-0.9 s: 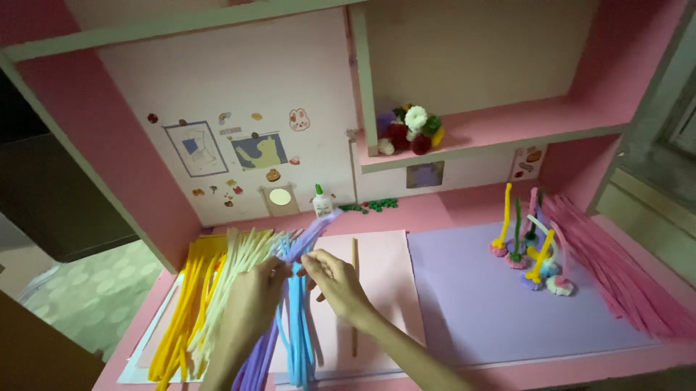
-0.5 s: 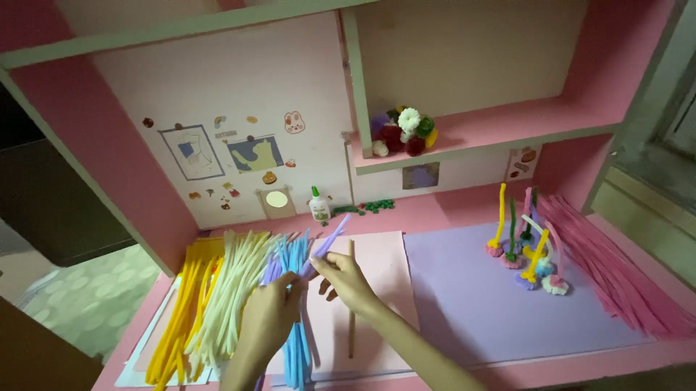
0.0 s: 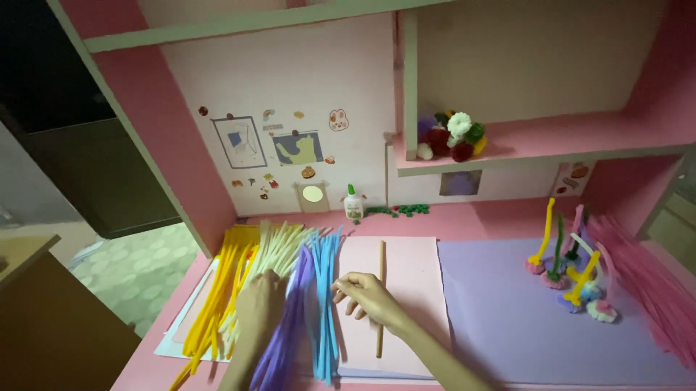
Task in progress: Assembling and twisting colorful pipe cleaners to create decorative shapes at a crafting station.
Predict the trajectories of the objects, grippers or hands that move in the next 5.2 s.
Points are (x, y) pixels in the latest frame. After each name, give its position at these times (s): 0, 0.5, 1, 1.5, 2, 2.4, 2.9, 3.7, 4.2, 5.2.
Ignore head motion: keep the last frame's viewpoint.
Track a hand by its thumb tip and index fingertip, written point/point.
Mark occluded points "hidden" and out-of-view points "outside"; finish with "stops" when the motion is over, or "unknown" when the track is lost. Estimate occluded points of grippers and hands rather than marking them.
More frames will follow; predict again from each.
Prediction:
yellow pipe cleaner: hidden (207, 314) (206, 265) (334, 247) (374, 230) (336, 267) (351, 270) (342, 279) (341, 289) (339, 289)
yellow pipe cleaner: hidden (209, 314) (208, 265) (336, 247) (416, 272) (515, 315) (502, 314) hidden hidden hidden
left hand: (285, 276)/(273, 287) (219, 290)/(210, 278) (205, 263)/(203, 265) (334, 251)/(343, 250) (367, 236)/(379, 238) (372, 260)/(358, 268) (384, 252)/(384, 251) (393, 248)/(402, 250) (401, 256)/(411, 252) (413, 257)/(410, 258)
right hand: (339, 280)/(333, 292) (342, 287)/(336, 300) (350, 285)/(344, 299) (388, 233)/(374, 235) (473, 204)/(447, 220) (433, 263)/(432, 278) (425, 248)/(418, 257) (415, 256)/(413, 243) (418, 258)/(419, 248) (416, 263)/(413, 259)

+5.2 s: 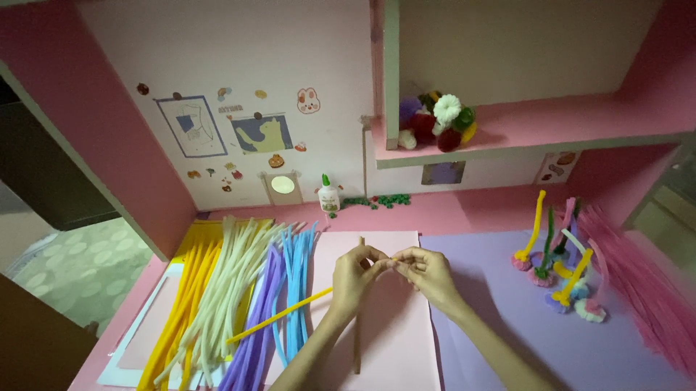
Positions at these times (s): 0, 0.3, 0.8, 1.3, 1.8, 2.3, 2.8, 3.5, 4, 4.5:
yellow pipe cleaner: hidden hidden hidden (430, 295) (430, 294) (433, 298) (458, 300) (494, 302) (492, 299) (497, 307)
right hand: (395, 264)/(392, 260) (394, 262)/(394, 259) (398, 260)/(396, 259) (401, 260)/(398, 262) (403, 262)/(397, 265) (402, 262)/(397, 266) (401, 259)/(404, 272) (403, 267)/(400, 269) (397, 265)/(398, 272) (403, 259)/(404, 270)

